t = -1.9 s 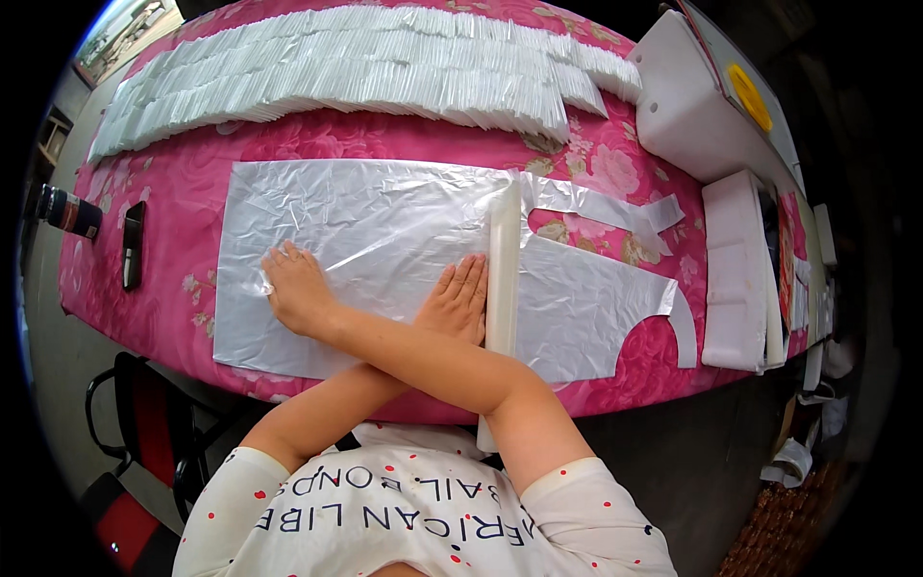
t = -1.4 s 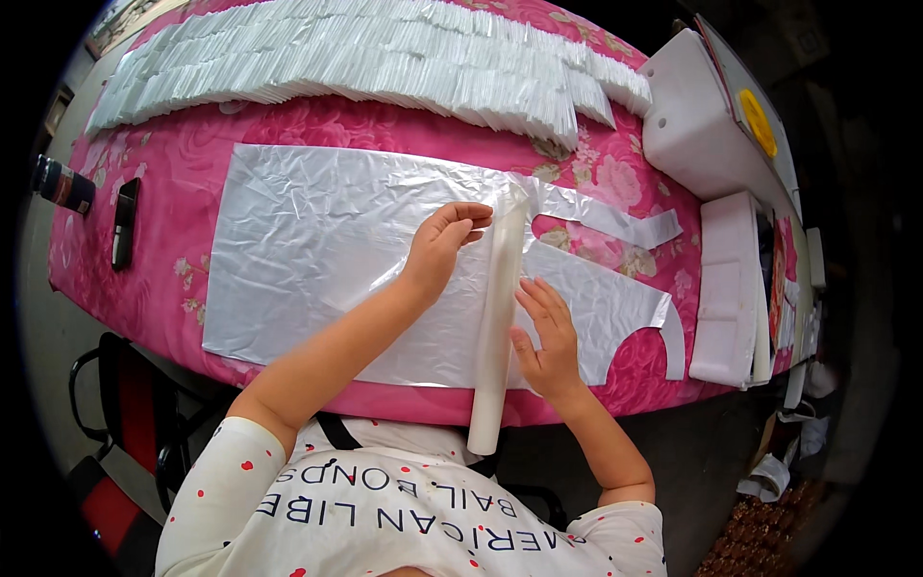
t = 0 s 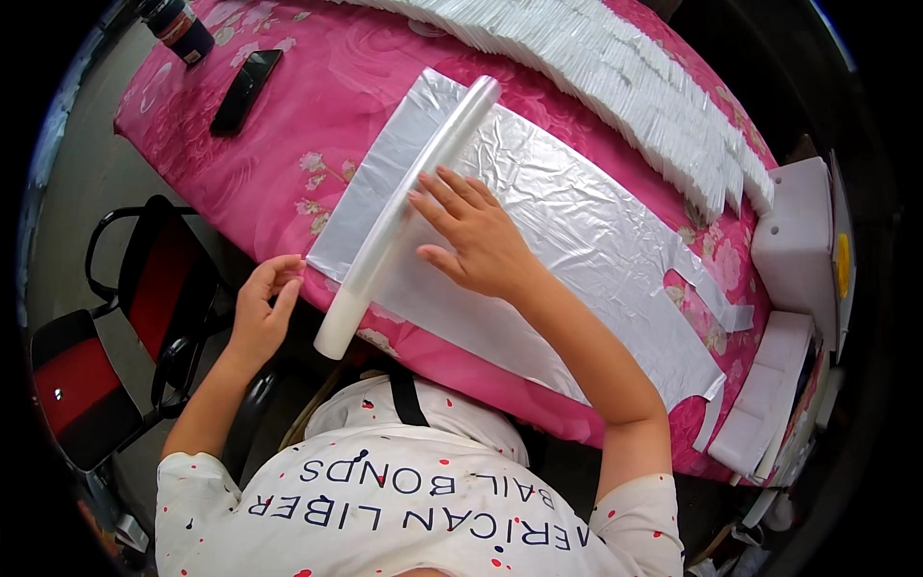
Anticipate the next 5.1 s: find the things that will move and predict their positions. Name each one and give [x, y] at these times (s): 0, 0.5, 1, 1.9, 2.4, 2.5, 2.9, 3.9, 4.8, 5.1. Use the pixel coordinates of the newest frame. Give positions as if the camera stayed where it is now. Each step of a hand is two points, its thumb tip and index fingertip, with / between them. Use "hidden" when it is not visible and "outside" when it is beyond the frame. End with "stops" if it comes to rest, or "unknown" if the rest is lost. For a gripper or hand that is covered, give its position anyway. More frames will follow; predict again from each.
white plastic pipe: [402, 211] [397, 210] [476, 291] [457, 338] [445, 388] [507, 372] [565, 331] [664, 333] [640, 236] [637, 237]
thin white plastic apron: [415, 190] [414, 177] [512, 270] [528, 305] [607, 305] [586, 303] [585, 291] [570, 292] [564, 306] [575, 308]
left hand: [296, 285]/[296, 258] [334, 360]/[366, 328] [429, 353]/[431, 355] [404, 392]/[404, 391] [367, 402]/[377, 387] [427, 372]/[439, 337] [495, 379]/[539, 357] [494, 424]/[534, 377] [485, 409]/[528, 391] [487, 399]/[515, 396]
right hand: [418, 248]/[418, 196] [400, 156]/[448, 125] [534, 235]/[542, 227] [623, 263]/[618, 269] [701, 280]/[693, 284] [682, 272]/[675, 276] [659, 255]/[653, 260] [654, 345]/[677, 323] [635, 253]/[646, 220] [568, 363]/[556, 328]

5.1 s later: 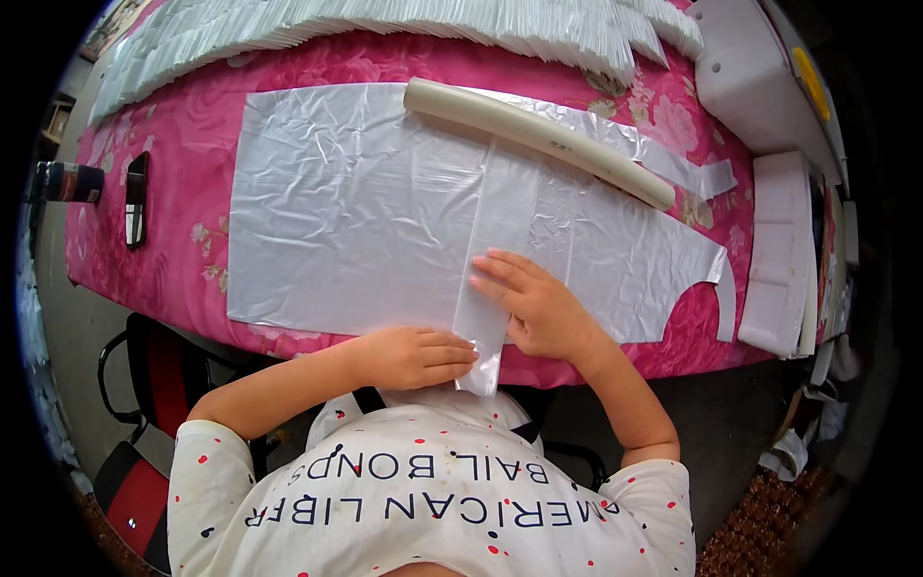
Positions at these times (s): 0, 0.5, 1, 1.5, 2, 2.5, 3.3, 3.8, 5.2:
thin white plastic apron: [498, 245] [510, 261] [509, 277] [528, 224] [537, 223] [534, 232] [520, 250] [528, 254] [411, 339]
left hand: [444, 377]/[469, 365] [455, 380]/[479, 363] [474, 336]/[494, 285] [505, 326]/[510, 258] [493, 313]/[511, 253] [482, 286]/[509, 254] [494, 261]/[480, 208] [533, 304]/[526, 220] [381, 360]/[380, 342]
right hand: [517, 308]/[481, 278] [504, 333]/[491, 305] [519, 318]/[511, 301] [523, 270]/[523, 284] [524, 281]/[547, 244] [518, 310]/[523, 254] [534, 248]/[535, 273] [534, 243]/[536, 275] [436, 323]/[437, 314]

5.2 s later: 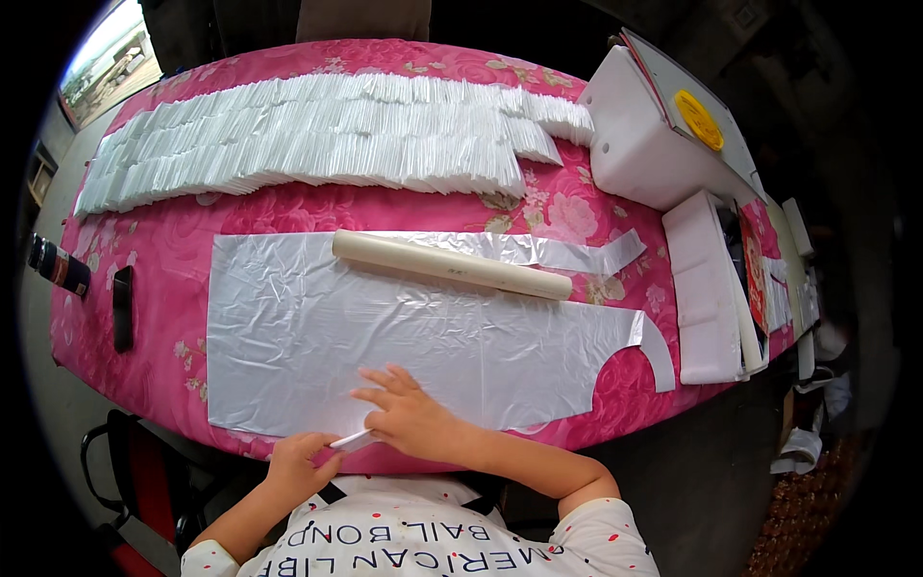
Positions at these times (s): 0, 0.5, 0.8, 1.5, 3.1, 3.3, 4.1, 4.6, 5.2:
white plastic pipe: [453, 265] [453, 265] [453, 265] [441, 351] [482, 369] [482, 369] [476, 362] [485, 373] [483, 368]
thin white plastic apron: [355, 439] [541, 189] stops
thin white plastic apron: [411, 332] [411, 332] [411, 332] [411, 332] [435, 344] [434, 344] [397, 341] [405, 332] [409, 328]
left hand: [338, 460]/[336, 446] [355, 440]/[358, 417] [356, 436]/[357, 413] [478, 438]/[484, 389] [463, 397]/[464, 385] [456, 392]/[456, 383] [227, 344]/[228, 322] [464, 381]/[463, 337] [459, 380]/[455, 337]
right hand: [377, 427]/[377, 419] [551, 194]/[553, 196] [539, 202]/[555, 193] [526, 398]/[533, 360] [537, 416]/[544, 388] [587, 384]/[592, 374] [472, 475]/[491, 463] [475, 486]/[492, 475] [501, 246]/[490, 244]

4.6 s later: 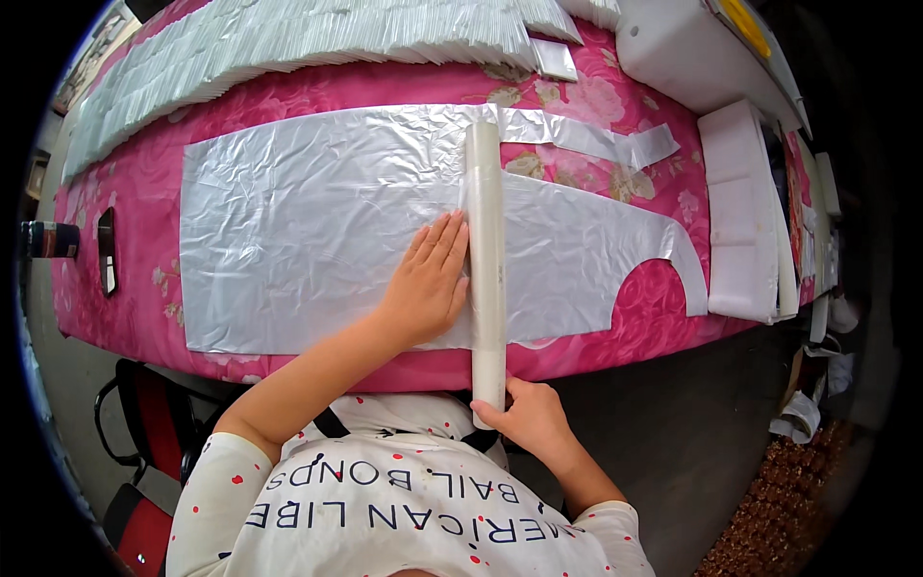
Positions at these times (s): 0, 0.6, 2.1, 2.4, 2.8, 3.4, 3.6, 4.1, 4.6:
white plastic pipe: [487, 271] [484, 265] [484, 265] [485, 272] [480, 274] [309, 277] [322, 270] [220, 278] [205, 303]
thin white plastic apron: [397, 224] [404, 220] [362, 240] [353, 238] [357, 238] [325, 258] [328, 236] [253, 216] [228, 262]
left hand: [463, 281]/[463, 227] [458, 280]/[454, 228] [472, 279]/[468, 223] [436, 195]/[431, 138] [444, 225]/[452, 191] [219, 355]/[225, 346] [208, 388]/[210, 378] [240, 397]/[206, 357] [208, 438]/[251, 391]
right hand: [472, 410]/[494, 395] [511, 124]/[498, 123] [381, 321]/[358, 288] [485, 321]/[486, 279] [475, 339]/[473, 288] [315, 367]/[288, 335] [341, 296]/[320, 258] [177, 286]/[164, 265] [167, 256]/[196, 214]

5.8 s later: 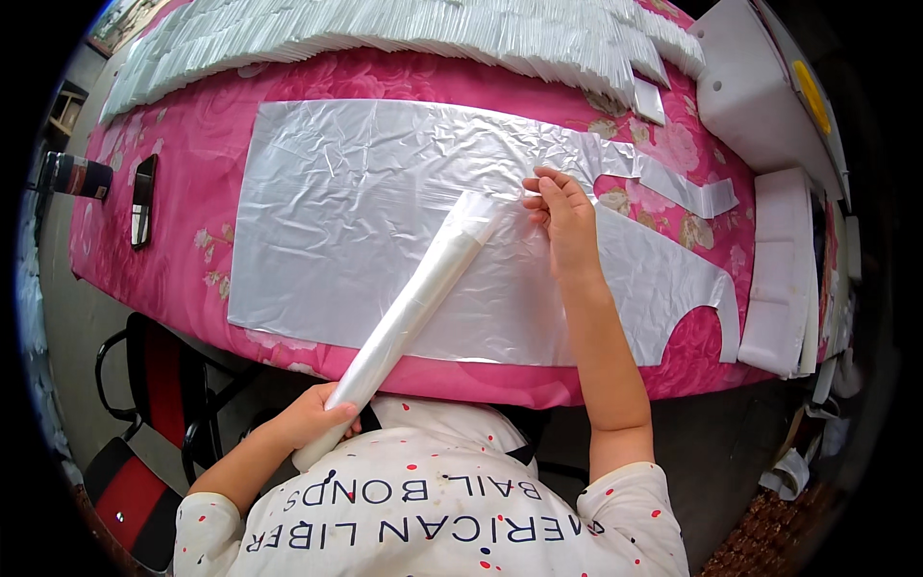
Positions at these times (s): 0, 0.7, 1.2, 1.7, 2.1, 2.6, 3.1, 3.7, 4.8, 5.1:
white plastic pipe: [398, 329] [386, 350] [385, 349] [384, 368] [423, 408] [464, 301] [464, 301] [464, 301] [517, 294] [493, 230]
thin white plastic apron: [418, 296] [414, 306] [413, 307] [494, 267] [566, 250] [500, 239] [492, 237] [485, 246] [478, 238] [472, 258]
left hand: [355, 410]/[363, 404] [361, 429]/[359, 397] [353, 436]/[365, 411] [338, 427]/[359, 412] [334, 441]/[347, 412] [428, 372]/[453, 347] [438, 413]/[461, 348] [438, 410]/[459, 348] [448, 396]/[470, 343] [459, 385]/[481, 351]
right hand: [542, 178]/[534, 173] [504, 228]/[496, 201] [478, 232]/[482, 227] [585, 180]/[584, 183] [658, 182]/[653, 184] [566, 166]/[562, 167] [569, 174]/[584, 147] [545, 157]/[538, 155] [524, 317]/[522, 273] [497, 246]/[485, 207]

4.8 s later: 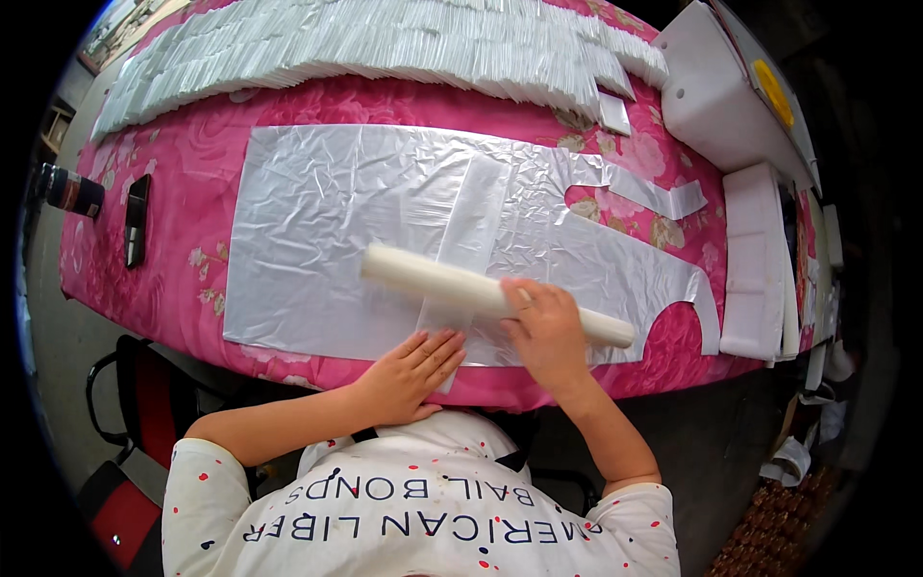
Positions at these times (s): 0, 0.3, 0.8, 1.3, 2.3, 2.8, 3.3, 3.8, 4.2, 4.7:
white plastic pipe: [500, 299] [476, 240] [498, 186] stops
thin white plastic apron: [461, 252] [456, 272] [454, 286] [459, 299] [466, 254] [466, 276] [449, 286] [452, 278] [455, 275] [435, 262]
left hand: [439, 405]/[458, 353] [449, 394]/[469, 360] [423, 400]/[449, 383] [441, 382]/[453, 309] [458, 321]/[460, 265] [436, 323]/[460, 297] [426, 320]/[415, 275] [453, 310]/[444, 240] [482, 333]/[448, 245] [368, 386]/[378, 366]
right hand: [508, 324]/[504, 282] [480, 259]/[467, 222] [493, 325]/[457, 302] [482, 332]/[467, 313] [484, 297]/[484, 265] [493, 292]/[473, 273] [469, 295]/[472, 305] [465, 279]/[472, 300] [467, 304]/[479, 306] [406, 291]/[416, 239]

